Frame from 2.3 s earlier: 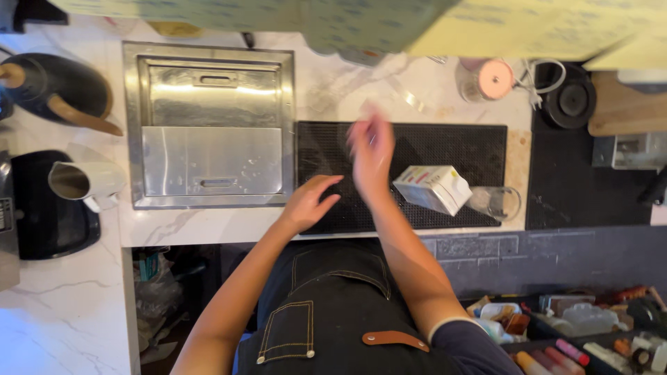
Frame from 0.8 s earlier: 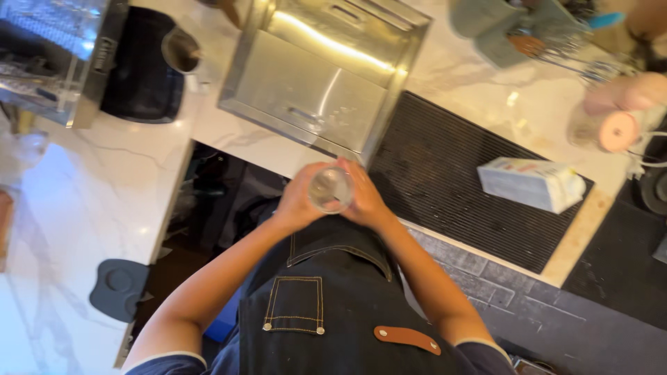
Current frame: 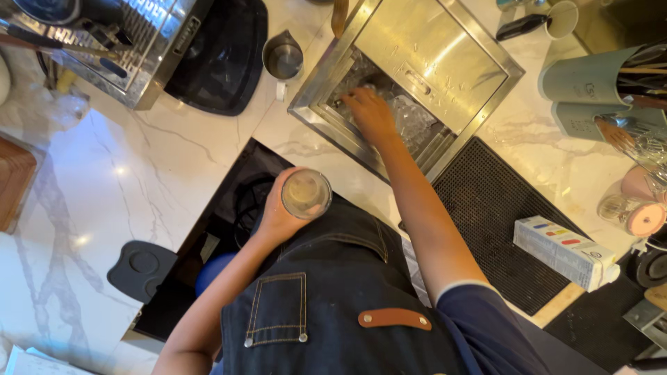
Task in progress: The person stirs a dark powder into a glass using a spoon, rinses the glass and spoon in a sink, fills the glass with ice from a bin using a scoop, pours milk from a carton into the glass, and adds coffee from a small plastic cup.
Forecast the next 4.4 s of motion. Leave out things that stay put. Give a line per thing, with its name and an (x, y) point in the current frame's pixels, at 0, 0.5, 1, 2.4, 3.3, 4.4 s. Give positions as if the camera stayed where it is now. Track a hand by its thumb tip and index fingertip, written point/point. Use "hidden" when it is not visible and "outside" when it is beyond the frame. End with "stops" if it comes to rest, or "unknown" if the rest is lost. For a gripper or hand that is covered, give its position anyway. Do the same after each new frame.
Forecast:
clear drinking glass: (306, 195) (307, 189) (304, 191) (346, 160) (347, 167) (544, 285)
white milk carton: (565, 253) (565, 253) (565, 253) (565, 253) (565, 253) (569, 274)
sliding steel ice bin lid: (422, 60) (422, 60) (422, 60) (422, 60) (418, 94) (504, 225)
metal ice scoop: (349, 99) (419, 140) (394, 164) (385, 154) (362, 136) hidden
left hand: (322, 207)/(302, 170) (319, 203)/(304, 163) (317, 208)/(305, 166) (344, 172)/(351, 132) (349, 183)/(340, 138) (493, 274)/(500, 237)
right hand: (356, 107)/(348, 93) (428, 147)/(436, 142) (404, 158)/(414, 157) (415, 157)/(411, 146) (381, 140)/(397, 108) (577, 291)/(629, 288)

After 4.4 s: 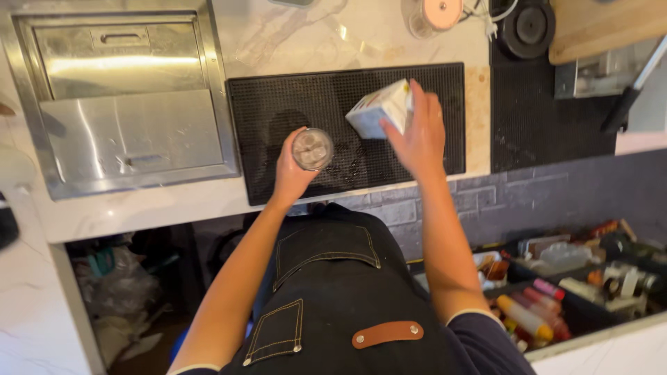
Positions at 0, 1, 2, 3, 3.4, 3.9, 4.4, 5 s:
clear drinking glass: (312, 150) (335, 203) stops
white milk carton: (381, 110) (284, 243) (221, 209) (226, 205) (221, 209) (196, 223) (212, 200) (513, 343)
small white carton cap: hidden hidden (336, 170) (339, 163) (341, 145) stops
left hand: (326, 164)/(299, 127) (324, 226)/(297, 177) (271, 183)/(241, 134) (264, 184)/(251, 133) (259, 191)/(253, 136) (244, 196)/(257, 150) (236, 205)/(216, 151) (428, 324)/(426, 282)
right hand: (383, 123)/(412, 83) (328, 208)/(339, 191) (335, 175)/(333, 174) (338, 174)/(334, 167) (341, 155)/(341, 150) (345, 157)/(358, 142) (334, 227)/(346, 215) (455, 289)/(456, 279)

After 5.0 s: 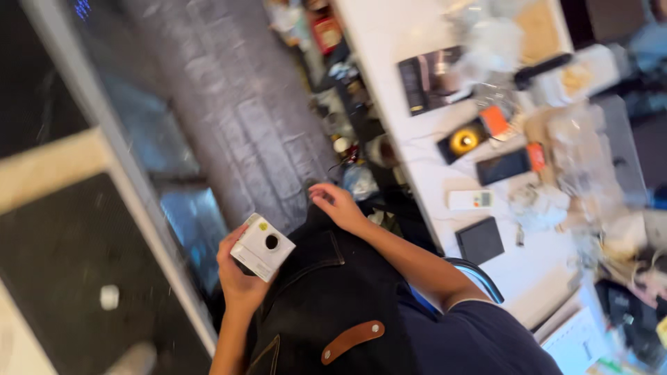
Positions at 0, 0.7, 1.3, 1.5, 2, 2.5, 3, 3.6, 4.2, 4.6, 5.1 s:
white milk carton: (261, 248) (313, 224) (95, 330) (39, 332) (57, 310) (57, 316) stops
translucent plastic measuring cup: hidden (405, 124) (212, 226) (142, 232) (122, 220) (111, 241) (105, 225) (93, 244) (108, 244) (87, 241) (99, 232)
left hand: (281, 258)/(237, 234) (328, 240)/(297, 206) (127, 328)/(58, 321) (86, 327)/outside (93, 314)/(3, 322) (92, 314)/(1, 327) (94, 313)/(5, 325) stops
right hand: (319, 197)/(315, 187) (409, 143)/(410, 142) (237, 218)/(242, 216) (161, 222)/(176, 216) (123, 211)/(134, 203) (110, 232)/(121, 225) (103, 216)/(116, 209) (91, 236)/(102, 229) (108, 238)/(118, 232) (91, 237)/(102, 233) (110, 255)/(112, 253)

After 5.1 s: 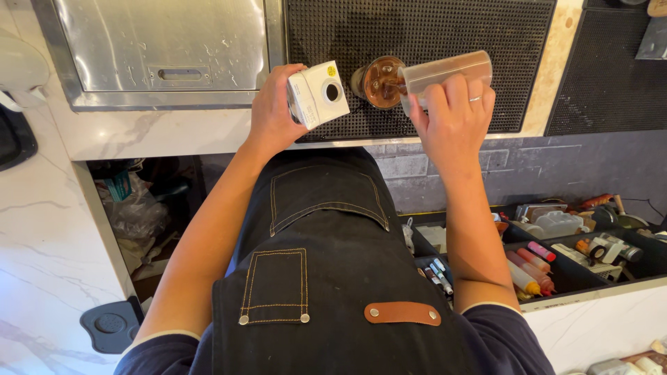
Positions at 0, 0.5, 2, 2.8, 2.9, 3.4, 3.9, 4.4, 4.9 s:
white milk carton: (318, 95) (318, 94) (313, 156) (321, 168) (328, 169) (236, 134) (240, 64) (266, 75) (272, 77)
translucent plastic measuring cup: (446, 80) (443, 73) (400, 132) (400, 136) (402, 135) (426, 130) (405, 123) (393, 93) (390, 90)
left hand: (321, 115)/(299, 67) (322, 115)/(299, 65) (355, 188)/(397, 128) (370, 189)/(412, 130) (374, 189)/(401, 129) (272, 164)/(180, 83) (263, 95)/(207, 41) (284, 103)/(240, 48) (283, 101)/(241, 49)
right hand: (415, 98)/(433, 102) (410, 111)/(420, 113) (430, 128)/(429, 135) (432, 130)/(430, 138) (434, 129)/(432, 138) (468, 120)/(460, 128) (440, 120)/(436, 129) (385, 99)/(399, 99) (373, 97)/(387, 98)

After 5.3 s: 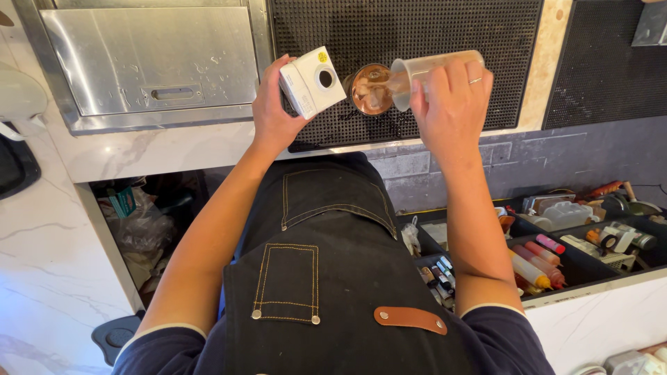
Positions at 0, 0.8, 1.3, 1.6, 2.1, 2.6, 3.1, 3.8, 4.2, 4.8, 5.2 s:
white milk carton: (312, 83) (311, 83) (312, 83) (311, 84) (313, 81) (313, 79) (314, 77) (315, 79) (312, 80) (309, 83) (298, 81)
translucent plastic measuring cup: (435, 79) (431, 85) (435, 78) (430, 81) (436, 83) (443, 83) (448, 84) (443, 80) (443, 83) (471, 58) (472, 49)
right hand: (416, 86)/(432, 88) (412, 96)/(425, 93) (405, 102)/(419, 103) (403, 107)/(419, 111) (408, 110)/(424, 118) (407, 109)/(421, 116) (407, 109)/(423, 117) (403, 104)/(418, 112) (417, 95)/(436, 96) (486, 79)/(473, 82) (463, 96)/(464, 94)

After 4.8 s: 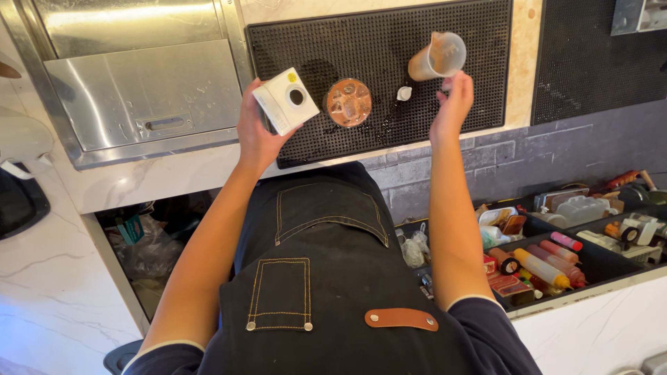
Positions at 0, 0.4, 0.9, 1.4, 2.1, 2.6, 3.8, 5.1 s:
white milk carton: (286, 101) (276, 100) (310, 161) (327, 168) (331, 179) (370, 177) (457, 125) hidden
small white carton cap: (404, 94) (404, 94) (402, 103) (360, 166) (378, 188) hidden hidden hidden
steel-framed fridge door: hidden hidden hidden hidden hidden hidden (368, 41) (391, 142)
left hand: (301, 124)/(259, 82) (296, 124)/(251, 79) (315, 175)/(288, 129) (328, 190)/(321, 136) (345, 206)/(353, 160) (378, 194)/(401, 175) (379, 111)/(381, 101) (371, 236)/(394, 220)
right hand: (462, 74)/(450, 78) (443, 93)/(445, 91) (394, 106)/(402, 92) (360, 182)/(362, 156) (382, 204)/(393, 186) (425, 186)/(427, 210) (448, 138)/(480, 118) (401, 92)/(417, 77)

